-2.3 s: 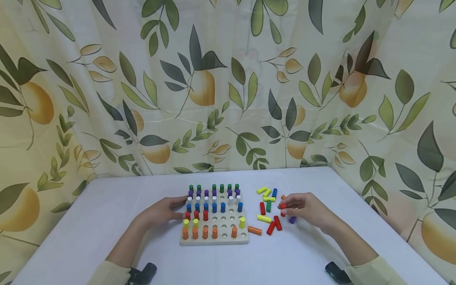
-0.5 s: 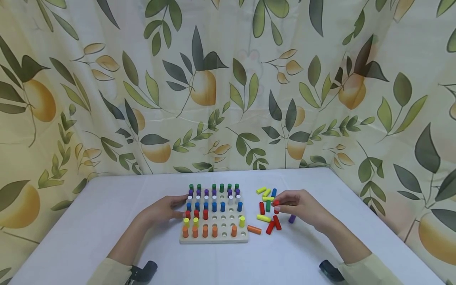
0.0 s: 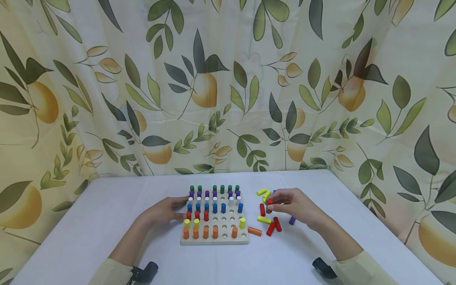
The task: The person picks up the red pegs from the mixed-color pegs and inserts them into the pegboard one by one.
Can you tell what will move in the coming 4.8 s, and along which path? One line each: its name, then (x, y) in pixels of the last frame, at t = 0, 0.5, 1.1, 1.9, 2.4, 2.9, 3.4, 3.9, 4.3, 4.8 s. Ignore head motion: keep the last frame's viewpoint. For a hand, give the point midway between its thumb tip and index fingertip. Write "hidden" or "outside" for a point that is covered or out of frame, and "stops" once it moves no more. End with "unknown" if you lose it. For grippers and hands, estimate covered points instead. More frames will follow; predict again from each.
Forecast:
red peg: (269, 204) (261, 202) (256, 202) (243, 196) (238, 195) (237, 197) (234, 200) (231, 202) (229, 204) (219, 204)
right hand: (275, 204) (267, 202) (261, 201) (249, 194) (244, 195) (243, 196) (240, 199) (238, 201) (235, 202) (226, 203)

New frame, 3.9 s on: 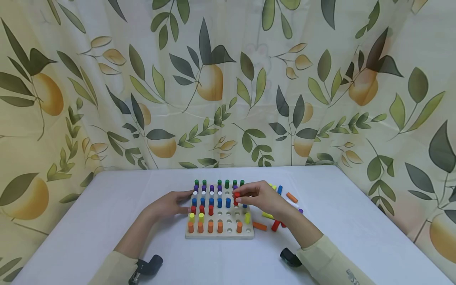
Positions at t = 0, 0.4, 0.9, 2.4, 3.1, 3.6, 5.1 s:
red peg: (236, 198) (234, 200) (224, 200) (219, 201) stops
right hand: (243, 196) (240, 198) (231, 199) (226, 201) stops

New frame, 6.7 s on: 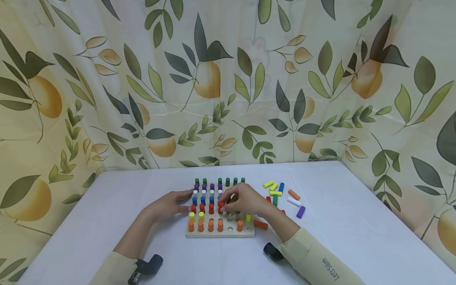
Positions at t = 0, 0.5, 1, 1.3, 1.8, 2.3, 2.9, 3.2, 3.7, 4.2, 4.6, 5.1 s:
right hand: (229, 207) (228, 207) (229, 207) (229, 207) (230, 204) (231, 199) (238, 200) (251, 200) (265, 194) (277, 198) (285, 200) (292, 205)

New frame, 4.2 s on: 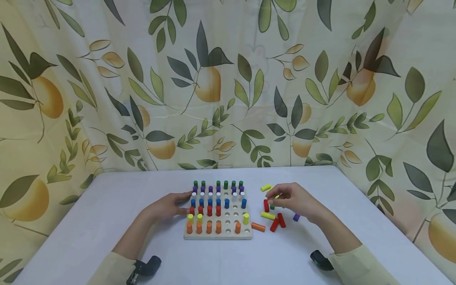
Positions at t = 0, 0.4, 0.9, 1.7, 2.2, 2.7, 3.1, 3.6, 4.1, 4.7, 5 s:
red peg: (281, 220) (281, 220) (281, 220) (281, 220) (281, 220) (282, 220) (283, 218) (282, 214) (282, 212) (281, 210) (279, 209)
right hand: (275, 200) (283, 203) (289, 208) (286, 215) (286, 218) (285, 219) (285, 217) (286, 212) (286, 211) (285, 209) (284, 208)

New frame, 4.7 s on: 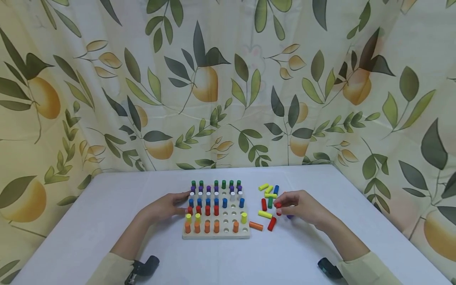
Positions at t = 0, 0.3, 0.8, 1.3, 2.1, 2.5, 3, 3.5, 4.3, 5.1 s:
red peg: (279, 208) (276, 207) (273, 204) (265, 199) (254, 198) (250, 197) (247, 199) (242, 200) (235, 203) (228, 204)
right hand: (282, 208) (281, 206) (277, 202) (269, 198) (259, 197) (256, 197) (252, 199) (249, 200) (241, 202) (234, 203)

